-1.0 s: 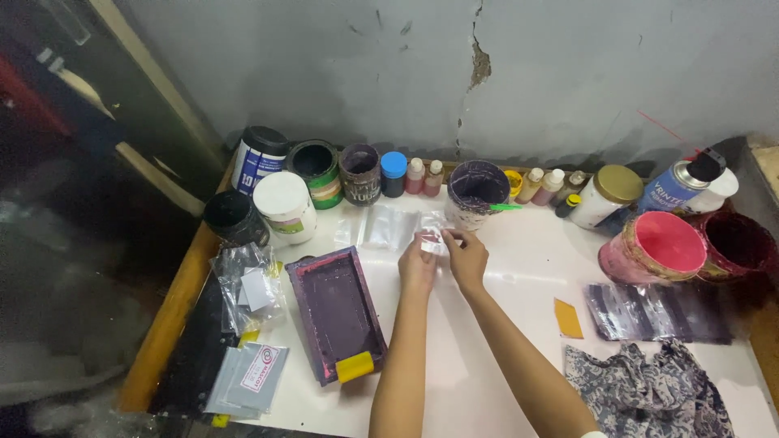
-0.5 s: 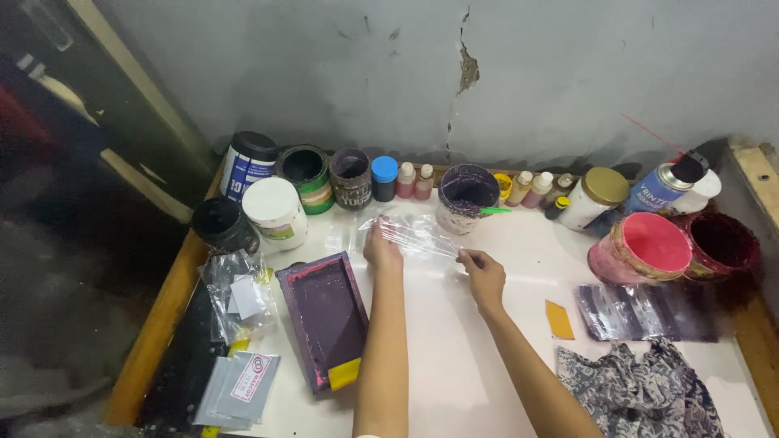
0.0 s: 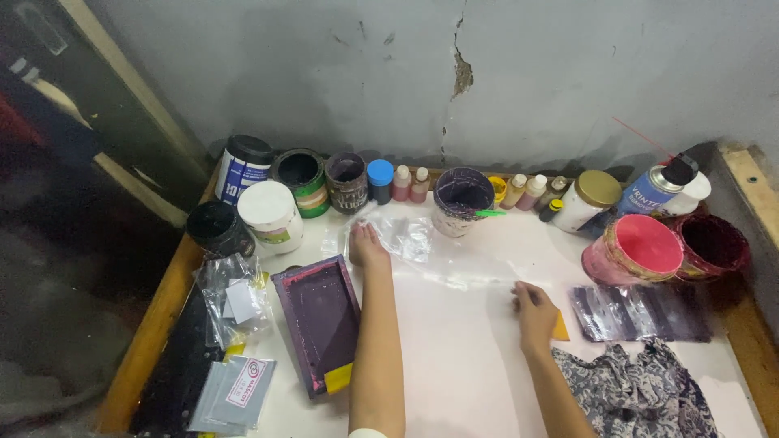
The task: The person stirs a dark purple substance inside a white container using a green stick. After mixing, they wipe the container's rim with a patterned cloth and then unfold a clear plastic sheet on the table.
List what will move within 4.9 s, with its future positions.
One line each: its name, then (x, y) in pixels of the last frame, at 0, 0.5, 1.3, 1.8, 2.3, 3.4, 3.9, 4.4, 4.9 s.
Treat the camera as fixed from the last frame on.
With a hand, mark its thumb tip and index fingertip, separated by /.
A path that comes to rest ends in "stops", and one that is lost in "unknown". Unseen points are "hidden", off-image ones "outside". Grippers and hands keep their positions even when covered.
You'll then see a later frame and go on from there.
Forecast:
long clear plastic sheet: (460, 270) (489, 301) (486, 295) (497, 299) (492, 297) (479, 287) stops
stack of clear plastic sheets: (392, 237) (395, 236) (388, 230) (390, 233) (379, 231) (371, 235) (371, 235) (371, 235) (378, 227)
left hand: (355, 226)/(355, 226) (374, 228)/(365, 221) (426, 248)/(407, 232) (438, 245)/(416, 236) (403, 237)/(405, 234) (435, 284)/(425, 263) (422, 285)/(412, 271) (407, 257)/(401, 259) (360, 230)/(328, 238)
right hand: (518, 283)/(519, 283) (545, 325)/(544, 326) (541, 324)/(540, 325) (570, 338)/(569, 339) (570, 336)/(569, 336) (553, 311)/(551, 304) (546, 302)/(541, 288) stops

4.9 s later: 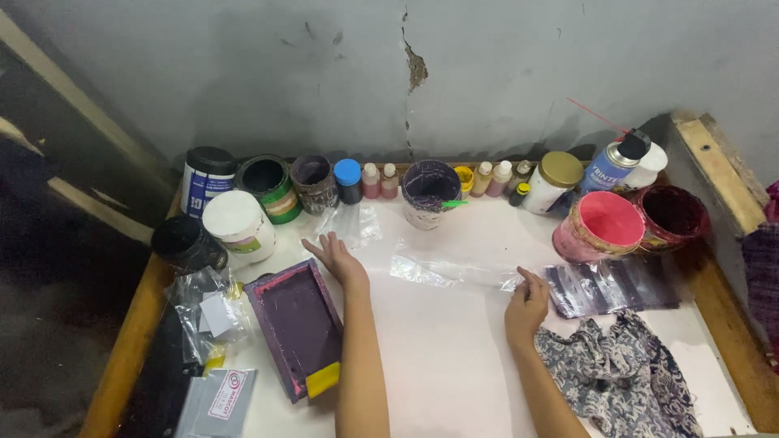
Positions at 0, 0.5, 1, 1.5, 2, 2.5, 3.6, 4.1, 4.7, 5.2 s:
long clear plastic sheet: (455, 273) (453, 272) (452, 273) (453, 272) (453, 270) (444, 266) stops
stack of clear plastic sheets: (347, 226) (342, 228) (330, 231) (319, 237) stops
left hand: (330, 231)/(300, 242) (390, 243)/(375, 237) (350, 234)/(327, 234) (371, 246)/(352, 241) (402, 262)/(389, 259) (382, 268)/(378, 256) (409, 281)/(399, 256) (428, 273)/(419, 259) (428, 278)/(421, 258) (429, 277)/(413, 260)
right hand: (524, 286)/(520, 269) (521, 286)/(518, 269) (523, 285)/(519, 269) (522, 284)/(518, 268) (520, 285)/(517, 268) (509, 280)/(508, 254) (498, 271)/(494, 256) (475, 264)/(483, 250) (474, 260)/(490, 246) (471, 266)/(486, 253)

